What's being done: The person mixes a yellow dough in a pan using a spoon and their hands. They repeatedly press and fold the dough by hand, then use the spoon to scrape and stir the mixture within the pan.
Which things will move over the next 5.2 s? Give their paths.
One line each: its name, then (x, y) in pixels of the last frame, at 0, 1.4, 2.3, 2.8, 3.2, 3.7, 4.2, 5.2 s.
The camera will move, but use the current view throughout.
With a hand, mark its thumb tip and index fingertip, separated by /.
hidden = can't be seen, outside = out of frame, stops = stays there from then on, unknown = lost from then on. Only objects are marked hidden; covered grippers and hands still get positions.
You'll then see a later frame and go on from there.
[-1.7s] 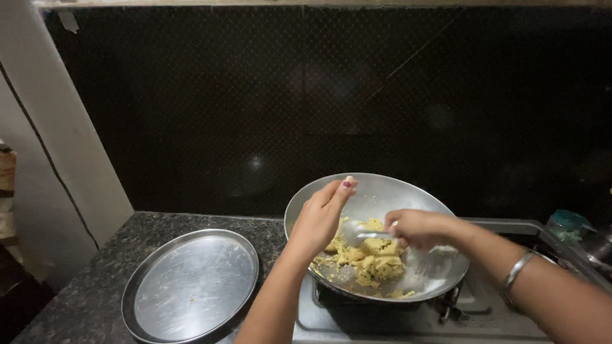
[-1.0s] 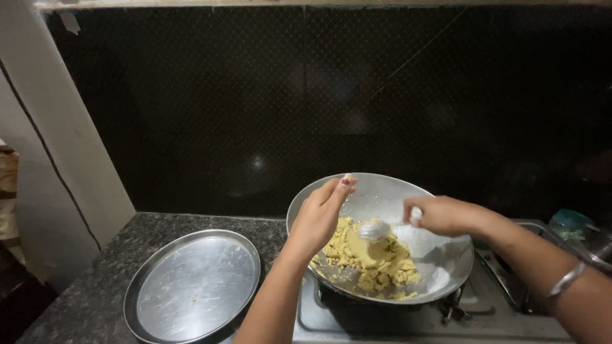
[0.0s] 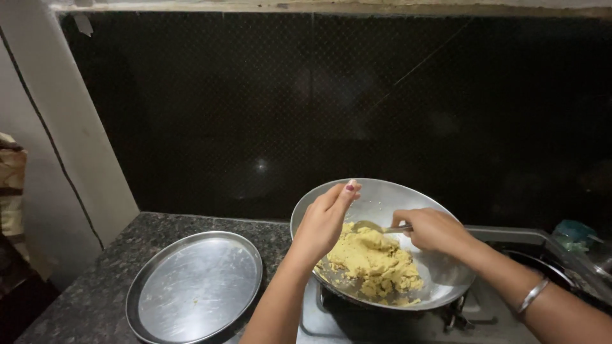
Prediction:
metal spoon: (382, 228) (377, 215) (430, 267) (372, 246) (369, 239) (405, 218) (361, 226) (373, 234)
right hand: (414, 231)/(397, 224) (412, 227)/(410, 232) (446, 265)/(445, 252) (377, 248)/(379, 252) (395, 235)/(396, 230) (431, 218)/(424, 213) (385, 227)/(367, 221) (406, 232)/(393, 230)

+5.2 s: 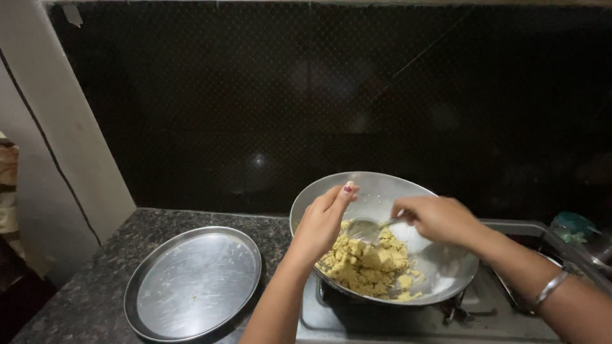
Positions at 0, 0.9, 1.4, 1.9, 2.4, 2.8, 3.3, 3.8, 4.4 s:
metal spoon: (373, 228) (376, 219) (395, 244) (429, 260) (366, 239) (373, 235) (402, 230) hidden hidden
left hand: (347, 186)/(354, 189) (347, 185)/(354, 188) (352, 187)/(358, 190) (355, 187)/(360, 189) (351, 186)/(357, 189) (349, 190)/(355, 192) (365, 196)/(364, 197) (400, 208)/(388, 176) (407, 209)/(395, 186)
right hand: (406, 226)/(393, 224) (406, 225)/(407, 231) (417, 244)/(419, 240) (446, 254)/(441, 249) (387, 234)/(392, 240) (394, 232)/(395, 229) (415, 218)/(415, 209) (392, 206)/(387, 195) (386, 214)/(394, 216)

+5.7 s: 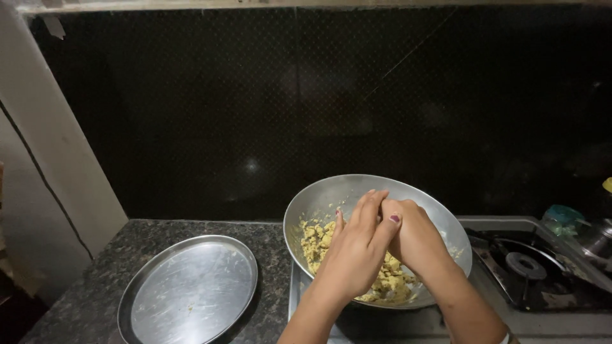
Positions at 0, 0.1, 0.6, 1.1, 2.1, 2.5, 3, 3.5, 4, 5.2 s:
metal spoon: hidden hidden (380, 239) (385, 212) (388, 250) (395, 221) (419, 220) (382, 254) (367, 226) (356, 227)
left hand: (391, 213)/(382, 190) (393, 213)/(380, 191) (377, 197)/(371, 185) (355, 190)/(358, 185) (345, 190)/(349, 185) (339, 187)/(347, 183) (358, 189)/(358, 185) (351, 189)/(352, 184) (348, 188)/(352, 185) (347, 183)/(353, 179)
right hand: (379, 220)/(383, 220) (380, 219)/(381, 218) (391, 213)/(395, 217) (413, 204)/(400, 202) (395, 257)/(402, 254) (405, 212)/(412, 215) (438, 208)/(434, 202) (392, 265)/(394, 266) (391, 218)/(390, 219) (388, 220)/(372, 218)

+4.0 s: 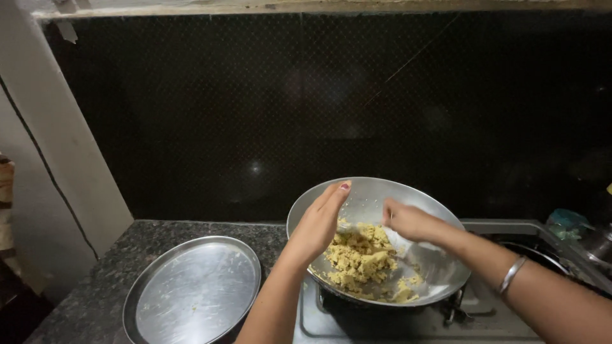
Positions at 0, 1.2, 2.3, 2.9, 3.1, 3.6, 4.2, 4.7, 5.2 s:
metal spoon: (363, 226) (352, 227) (370, 237) (371, 234) (392, 234) (390, 252) (367, 233) (419, 236) (362, 246)
right hand: (387, 218)/(386, 219) (383, 219)/(368, 217) (401, 222)/(386, 223) (404, 222)/(396, 222) (416, 222)/(407, 220) (405, 246)/(399, 245) (395, 226)/(392, 229) (444, 228)/(436, 221) (391, 242)/(398, 257)

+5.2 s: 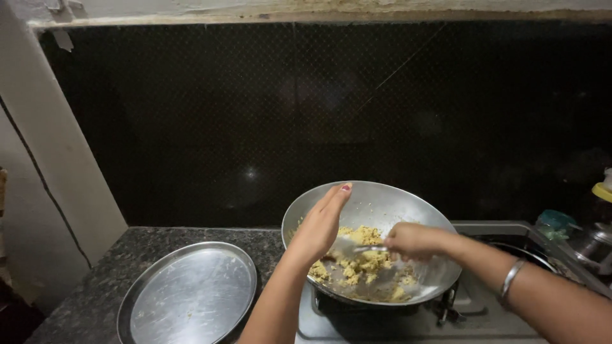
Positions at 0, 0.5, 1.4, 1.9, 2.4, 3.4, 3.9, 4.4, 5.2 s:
metal spoon: (359, 248) (374, 250) (359, 237) (380, 216) (351, 229) (386, 232) (365, 231) (375, 242) (381, 237)
right hand: (388, 244)/(394, 259) (401, 239)/(398, 238) (387, 235)/(378, 230) (410, 213)/(394, 208) (386, 216)/(362, 218) (414, 219)/(406, 218) (388, 226)/(374, 221) (414, 223)/(397, 224) (417, 231)/(401, 228)

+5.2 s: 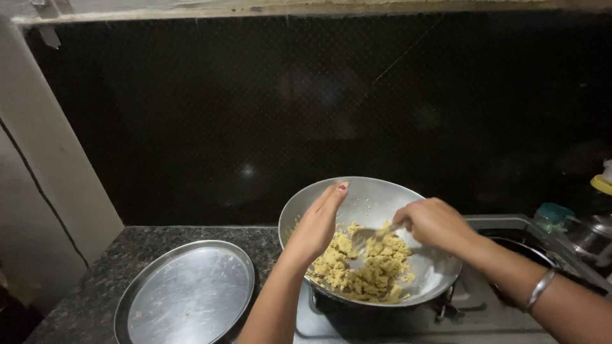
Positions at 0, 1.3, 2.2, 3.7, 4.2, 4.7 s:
metal spoon: (377, 234) (388, 247) (366, 223) (367, 235) (386, 259) (365, 231)
right hand: (413, 228)/(397, 224) (408, 238)/(408, 232) (395, 219)/(397, 226) (402, 227)/(378, 229) (393, 258)/(398, 253) (389, 219)/(392, 220)

